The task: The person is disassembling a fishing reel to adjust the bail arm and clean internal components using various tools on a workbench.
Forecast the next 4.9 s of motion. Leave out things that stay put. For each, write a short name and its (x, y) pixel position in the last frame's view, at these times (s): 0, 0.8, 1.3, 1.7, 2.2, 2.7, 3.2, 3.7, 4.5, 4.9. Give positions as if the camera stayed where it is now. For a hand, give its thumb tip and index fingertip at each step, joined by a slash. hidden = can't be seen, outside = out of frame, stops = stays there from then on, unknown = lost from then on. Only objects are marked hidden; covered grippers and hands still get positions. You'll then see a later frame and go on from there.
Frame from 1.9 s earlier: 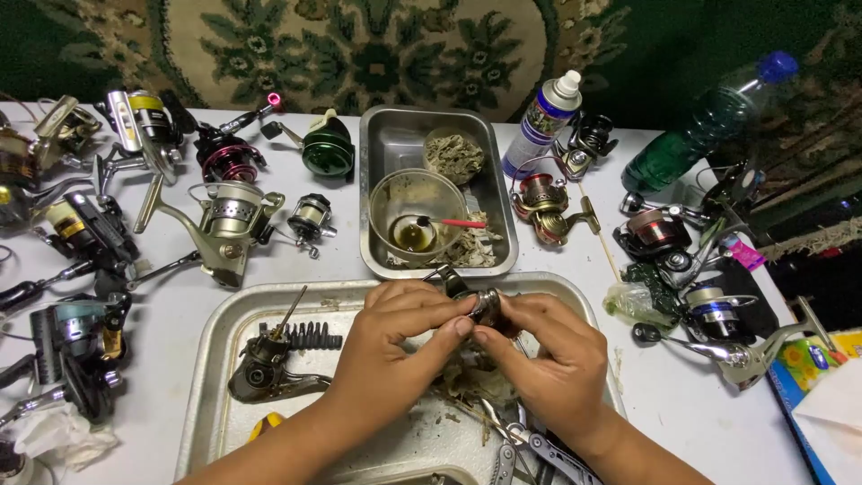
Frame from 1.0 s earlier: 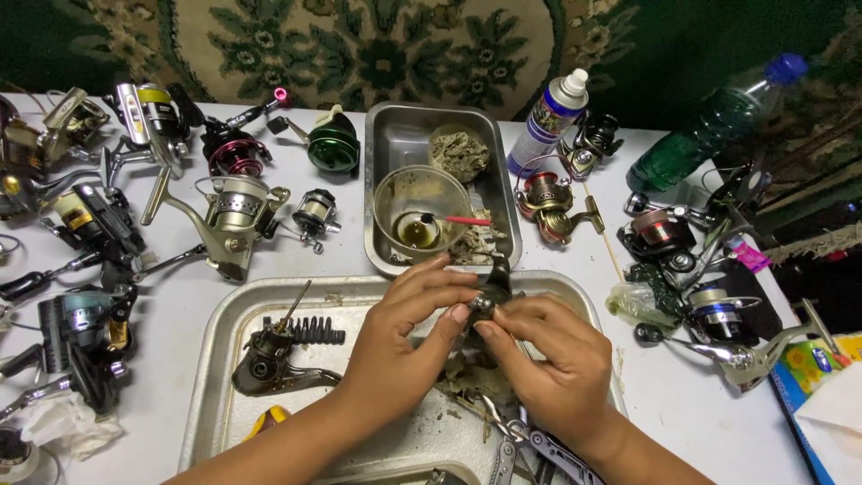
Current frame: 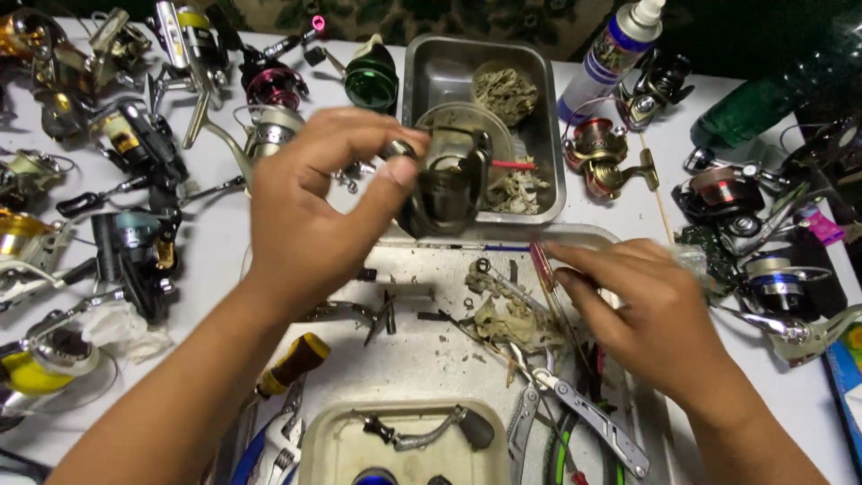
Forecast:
dark reel rotor with wire bail arm: (444, 182) (408, 234) (413, 229) (401, 234) (399, 237) (401, 237) (402, 238) (403, 236) (430, 248) (427, 252)
reel crank handle with black knob: (431, 435) (431, 435) (431, 435) (431, 435) (447, 420) (422, 455) stops
tiny silver screw: hidden hidden hidden hidden (399, 447) (399, 447) hidden hidden (527, 348) (479, 435)
left hand: (407, 163)/(418, 148) (376, 202)/(393, 189) (384, 205)/(399, 195) (370, 212)/(384, 195) (368, 212)/(384, 203) (370, 215)/(386, 205) (373, 214)/(384, 201) (374, 216)/(387, 202) (407, 242)/(414, 220) (406, 238)/(412, 218)
right hand: (567, 284)/(548, 247) (465, 406)/(453, 382) (472, 474)/(473, 450) (453, 450)/(476, 412) (461, 446)/(467, 415) (482, 482)/(481, 451) (465, 440)/(491, 455) (466, 454)/(496, 455) (537, 348)/(541, 339) (489, 432)/(474, 436)

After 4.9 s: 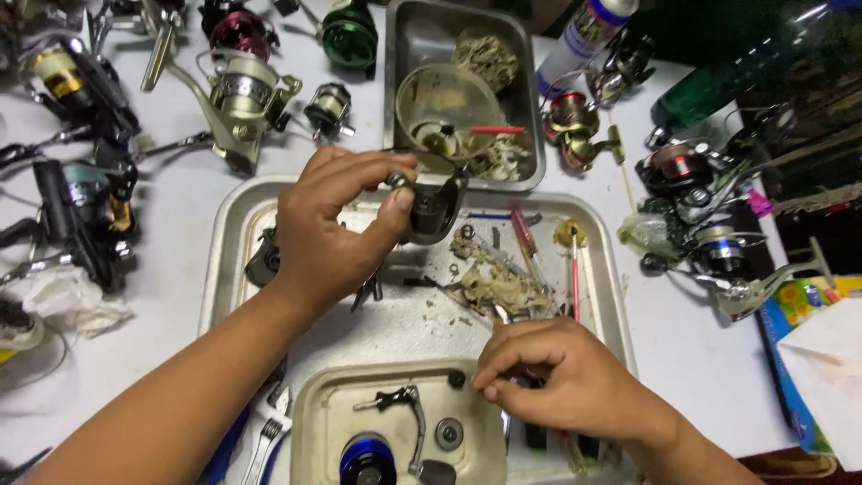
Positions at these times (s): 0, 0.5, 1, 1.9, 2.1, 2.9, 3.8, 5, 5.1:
tiny silver screw: (478, 388) (470, 393) (485, 361) (513, 295) hidden hidden hidden hidden hidden
left hand: (408, 191)/(413, 171) (410, 195)/(416, 174) (415, 199)/(421, 177) (414, 193)/(418, 176) (415, 186)/(417, 177) (399, 177)/(398, 170) stops
right hand: (487, 384)/(474, 389) (477, 401)/(467, 369) (487, 373)/(488, 337) (517, 313)/(514, 286) (560, 254)/(556, 233) (652, 225)/(641, 221) (632, 223)/(630, 208) (609, 245)/(607, 232) (610, 234)/(605, 228)

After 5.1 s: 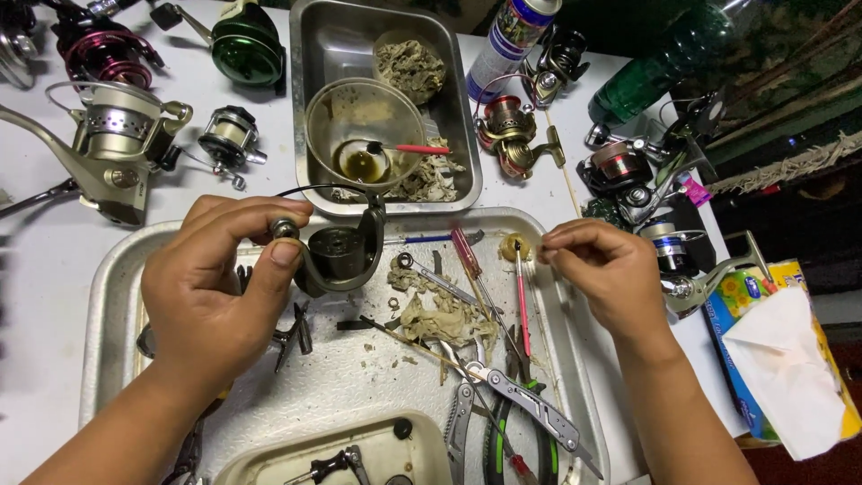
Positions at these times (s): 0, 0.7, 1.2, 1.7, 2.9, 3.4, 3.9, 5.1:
dark reel rotor with wire bail arm: (338, 252) (335, 246) (336, 248) (344, 253) (341, 259) (346, 290) (336, 267) (339, 247)
long screwdriver with red translucent handle: (506, 442) (506, 442) (506, 442) (506, 442) (506, 442) (506, 442) (506, 442) (533, 443)
tiny silver screw: hidden (518, 243) (475, 244) (392, 245) (304, 266) hidden hidden hidden
left hand: (293, 240)/(298, 224) (291, 235)/(296, 221) (296, 241)/(302, 221) (324, 266)/(323, 228) (337, 275)/(338, 234) (333, 281)/(332, 240) (307, 249)/(320, 222) (298, 240)/(304, 215)
right hand: (551, 253)/(545, 248) (528, 247)/(525, 240) (535, 238)/(535, 228) (409, 266)/(416, 248) (324, 317)/(306, 297) (345, 296)/(312, 293) (341, 286)/(316, 234) (545, 473)/(554, 472)

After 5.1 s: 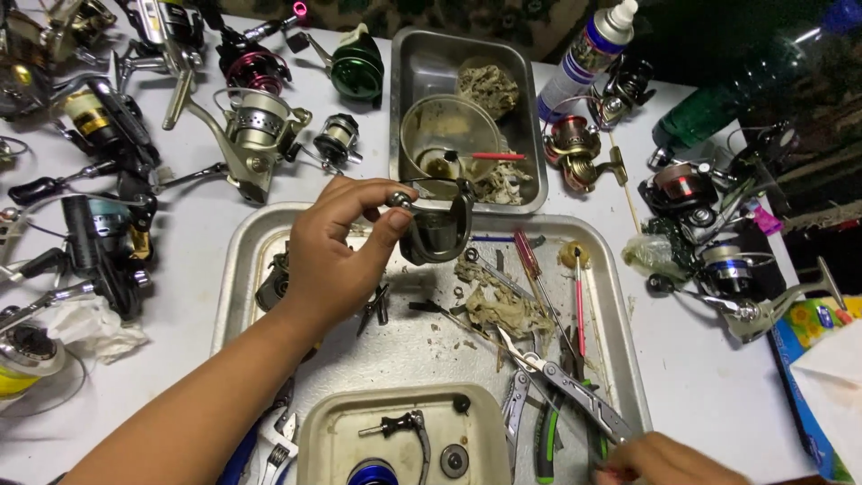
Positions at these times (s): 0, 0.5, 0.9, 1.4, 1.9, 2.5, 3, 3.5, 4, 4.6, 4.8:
dark reel rotor with wire bail arm: (434, 224) (434, 235) (432, 232) (433, 230) (413, 203) (409, 199) (407, 196) (408, 199) (412, 203) stops
long screwdriver with red translucent handle: (582, 442) (592, 329) (564, 316) (564, 313) (558, 307) (551, 300) (556, 295) (553, 301) (564, 310) (563, 313) (560, 318)
left hand: (405, 213)/(407, 196) (417, 236)/(418, 209) (420, 236)/(418, 210) (422, 240)/(417, 209) (435, 240)/(422, 206) (431, 231)/(416, 203) (432, 232)/(417, 206) (434, 234)/(419, 209) (438, 240)/(422, 212) (441, 242)/(424, 217) (442, 244)/(426, 219)
right hand: (593, 472)/(602, 474) (608, 362)/(618, 333) (585, 357)/(589, 314) (590, 355)/(592, 308) (585, 336)/(590, 312) (586, 321)/(577, 301) (579, 321)/(592, 307) (594, 316)/(576, 307) (585, 339)/(593, 324) (583, 350)/(607, 335) (600, 336)/(581, 323)

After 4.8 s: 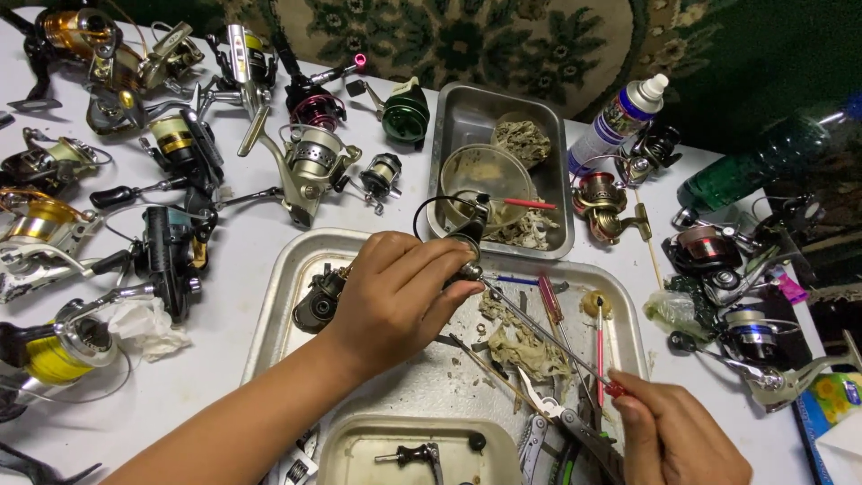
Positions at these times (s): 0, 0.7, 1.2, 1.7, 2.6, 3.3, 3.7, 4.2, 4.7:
right hand: (625, 388)/(606, 374) (595, 407)/(616, 367) (617, 401)/(624, 381) (612, 382)/(601, 360) (604, 392)/(608, 391) (614, 384)/(604, 364) (590, 400)/(608, 358) (599, 394)/(601, 369) (597, 389)/(597, 370)

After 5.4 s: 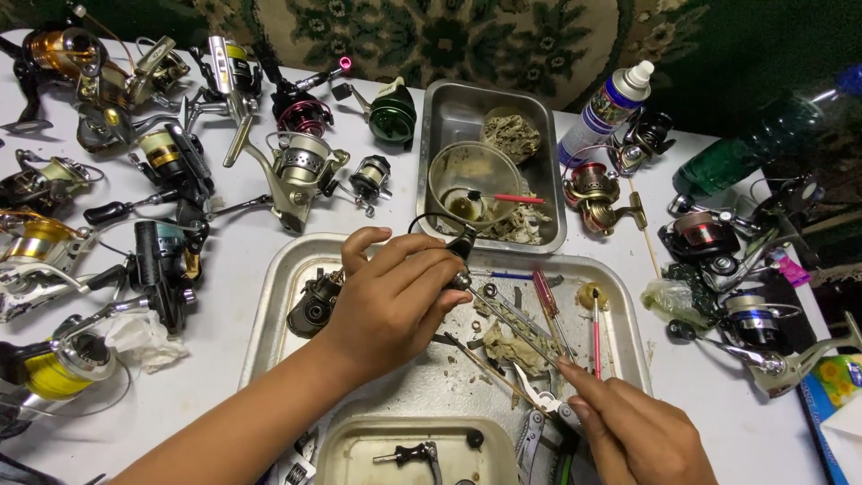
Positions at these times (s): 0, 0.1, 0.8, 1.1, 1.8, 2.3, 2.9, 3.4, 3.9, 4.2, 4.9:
dark reel rotor with wire bail arm: (451, 256) (452, 255) (453, 257) (456, 258) (457, 264) (465, 255) (454, 243) (452, 244) (527, 254) (524, 231) (499, 237)
long screwdriver with red translucent handle: (555, 361) (554, 362) (551, 365) (552, 366) (552, 370) (556, 368) (555, 419) (553, 463) stops
left hand: (466, 288)/(459, 273) (468, 289)/(460, 273) (467, 291)/(459, 278) (468, 296)/(463, 280) (471, 299)/(468, 279) (480, 299)/(475, 277) (461, 281)/(455, 254) (460, 284)/(458, 260) (529, 302)/(536, 293) (520, 266)/(516, 187) (473, 252)/(477, 231)
right hand: (572, 406)/(557, 362) (573, 405)/(559, 365) (576, 409)/(558, 369) (581, 408)/(564, 368) (584, 403)/(554, 372) (592, 406)/(564, 370) outside/(579, 434) (588, 468)/(596, 443) (579, 227)/(561, 170) (559, 202)/(529, 185) (586, 216)/(573, 181)

